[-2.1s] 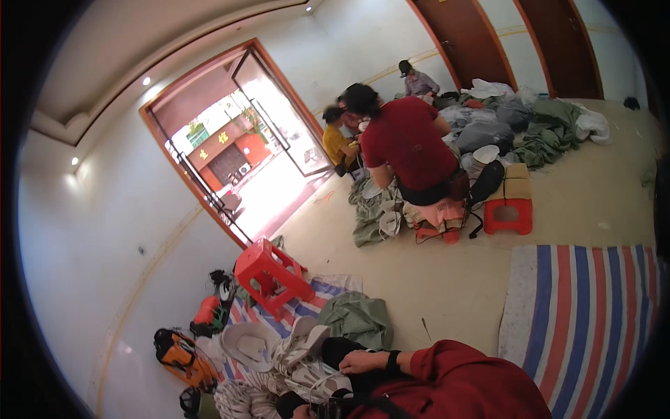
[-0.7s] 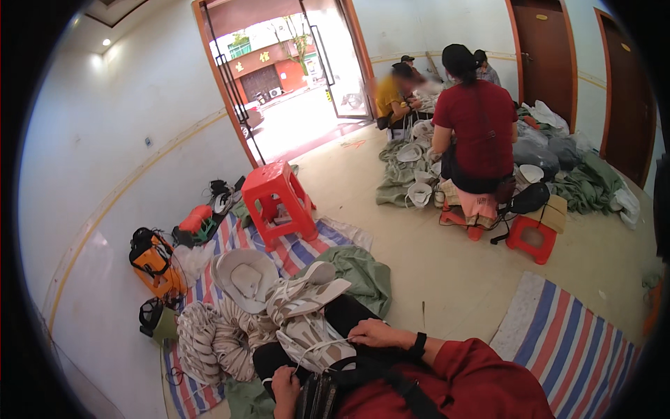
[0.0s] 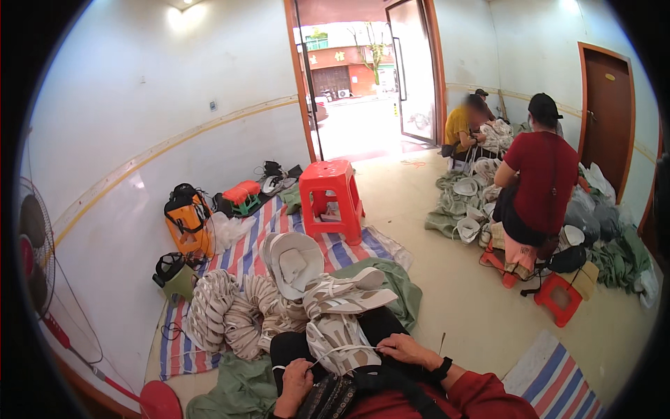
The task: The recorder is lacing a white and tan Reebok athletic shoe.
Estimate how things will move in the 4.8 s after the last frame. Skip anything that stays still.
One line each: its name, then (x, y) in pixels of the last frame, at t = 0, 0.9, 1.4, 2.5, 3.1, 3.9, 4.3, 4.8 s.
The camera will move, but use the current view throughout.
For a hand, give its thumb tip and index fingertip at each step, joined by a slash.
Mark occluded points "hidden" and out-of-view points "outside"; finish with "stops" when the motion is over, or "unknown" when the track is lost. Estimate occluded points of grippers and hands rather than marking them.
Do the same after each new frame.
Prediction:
left hand: (309, 372)/(311, 365) (305, 368)/(306, 361) (285, 362)/(284, 352) (330, 349)/(334, 339) (334, 360)/(339, 359) (336, 358)/(338, 359) (320, 340)/(323, 337) (324, 348)/(325, 341)
right hand: (381, 351)/(377, 349) (385, 344)/(382, 344) (384, 319)/(378, 316) (373, 345)/(369, 340) (356, 327)/(348, 319) (364, 354)/(366, 349) (356, 359)/(356, 357) (345, 364)/(347, 362)

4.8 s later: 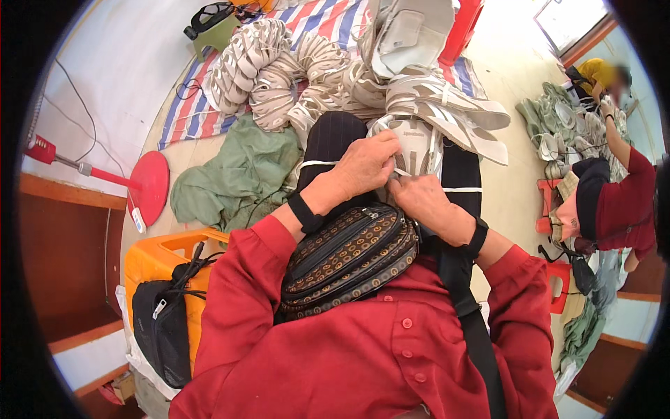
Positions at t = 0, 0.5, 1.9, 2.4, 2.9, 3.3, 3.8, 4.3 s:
white flat shoelace: (401, 173) (402, 172) (405, 178) (414, 184) (412, 181) (415, 178) (422, 171) (407, 170)
left hand: (387, 159)/(395, 151) (390, 160)/(395, 153) (388, 156)/(399, 141) (393, 189)/(386, 188) (391, 189)/(385, 192) (380, 170)/(396, 145) (378, 170)/(393, 156) (354, 173)/(368, 158)
right hand: (396, 192)/(399, 191) (404, 189)/(407, 186) (423, 187)/(423, 181) (444, 193)/(444, 181) (447, 172)/(441, 162) (452, 167)/(446, 157) (475, 155)/(470, 151) (460, 210)/(463, 206)

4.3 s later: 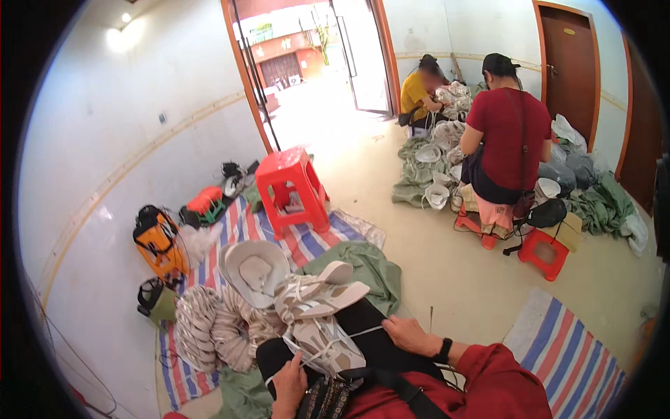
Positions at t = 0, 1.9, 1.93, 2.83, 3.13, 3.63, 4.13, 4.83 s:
white flat shoelace: (329, 345) (330, 346) (331, 347) (330, 352) (323, 354) (316, 357) (313, 360) (310, 360)
left hand: (300, 371)/(299, 357) (275, 365)/(275, 361) (274, 367)/(275, 362) (184, 378)/(183, 377) (153, 386)/(154, 387) (127, 402)/(127, 398) (125, 412)/(126, 411) outside
right hand: (389, 331)/(388, 328) (401, 311)/(398, 311) (400, 307)/(398, 306) (474, 241)/(471, 239) (505, 222)/(502, 221) (521, 208)/(518, 205) (547, 201)/(544, 194) (563, 186)/(561, 182)

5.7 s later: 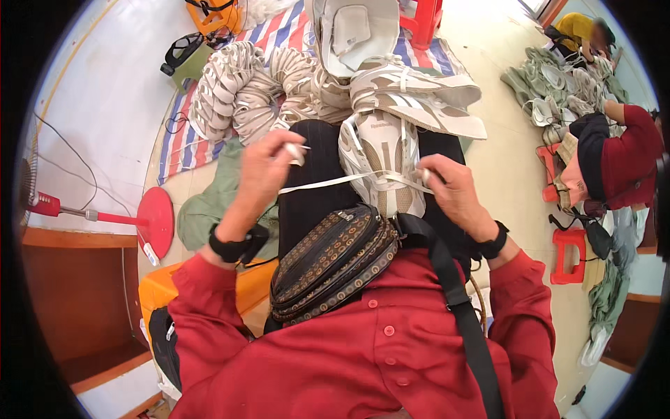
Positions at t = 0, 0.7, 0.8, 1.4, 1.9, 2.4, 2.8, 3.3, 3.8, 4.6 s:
white flat shoelace: (387, 176) (387, 177) (389, 178) (387, 178) (389, 179) (392, 180) (392, 181) (396, 182) stops
left hand: (281, 145)/(288, 140) (356, 173)/(360, 167) (360, 176)/(363, 170) (360, 179)/(363, 175) (362, 178)/(364, 173) (367, 180)/(370, 172) (359, 181)/(371, 162) (371, 179)/(374, 165) (365, 182)/(371, 172) (381, 175)/(373, 175)
right hand: (430, 173)/(426, 170) (422, 171)/(420, 168) (424, 172)/(420, 167) (419, 175)/(414, 169) (420, 174)/(414, 167) (420, 175)/(414, 167) (429, 169)/(420, 158) (408, 162)/(403, 155) (414, 162)/(414, 163) (411, 168)/(412, 164)

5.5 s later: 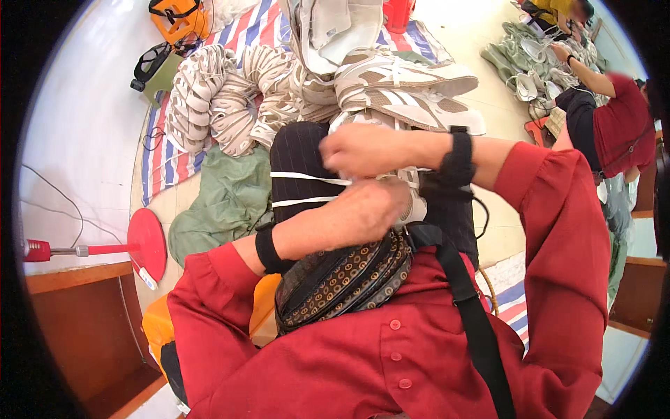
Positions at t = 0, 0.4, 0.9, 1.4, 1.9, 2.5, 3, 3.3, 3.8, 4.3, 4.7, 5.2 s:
white flat shoelace: (340, 184) (369, 194) (395, 188) (379, 186) (389, 174) (386, 177) (369, 179) (368, 180) (375, 180) (386, 179) stops
white and tan Reebok shoe upper: (406, 183) (406, 183) (406, 183) (406, 183) (387, 169) stops
left hand: (399, 208)/(394, 204) (414, 262)/(419, 248) (523, 287)/(514, 278) (572, 39)/(550, 9) (368, 180)/(367, 169) (338, 176)/(336, 172) (213, 192)/(212, 190) (180, 201)/(179, 203) (287, 185)/(290, 178) (371, 187)/(366, 181) (358, 195)/(353, 193) (364, 200)/(370, 185)
right hand: (329, 164)/(338, 162) (235, 211)/(258, 211) (234, 134)/(213, 125) (436, 214)/(429, 191) (470, 165)/(469, 159) (488, 151)/(471, 151) (421, 168)/(421, 173) (409, 171)/(415, 176) (413, 157)/(410, 151) (398, 164)/(393, 155) (442, 166)/(449, 164) (562, 164)/(564, 167)

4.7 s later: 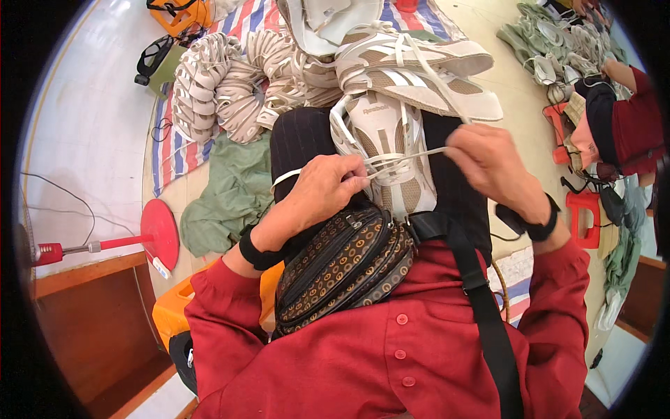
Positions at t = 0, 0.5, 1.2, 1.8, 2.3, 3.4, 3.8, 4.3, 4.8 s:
left hand: (362, 183)/(357, 182) (367, 189)/(374, 173) (359, 179)/(366, 161) (365, 165)/(366, 154) (344, 171)/(341, 165) (293, 173)/(287, 169) (231, 165)/(226, 165) (130, 188)/(130, 194) (119, 209)/(118, 217)
right hand: (452, 152)/(460, 150) (584, 154)/(586, 157) (545, 130)/(546, 129) (441, 160)/(430, 142) (444, 148)/(435, 137) (490, 133)/(485, 124) (559, 148)/(556, 143) (606, 184)/(605, 178) (614, 210)/(614, 204)

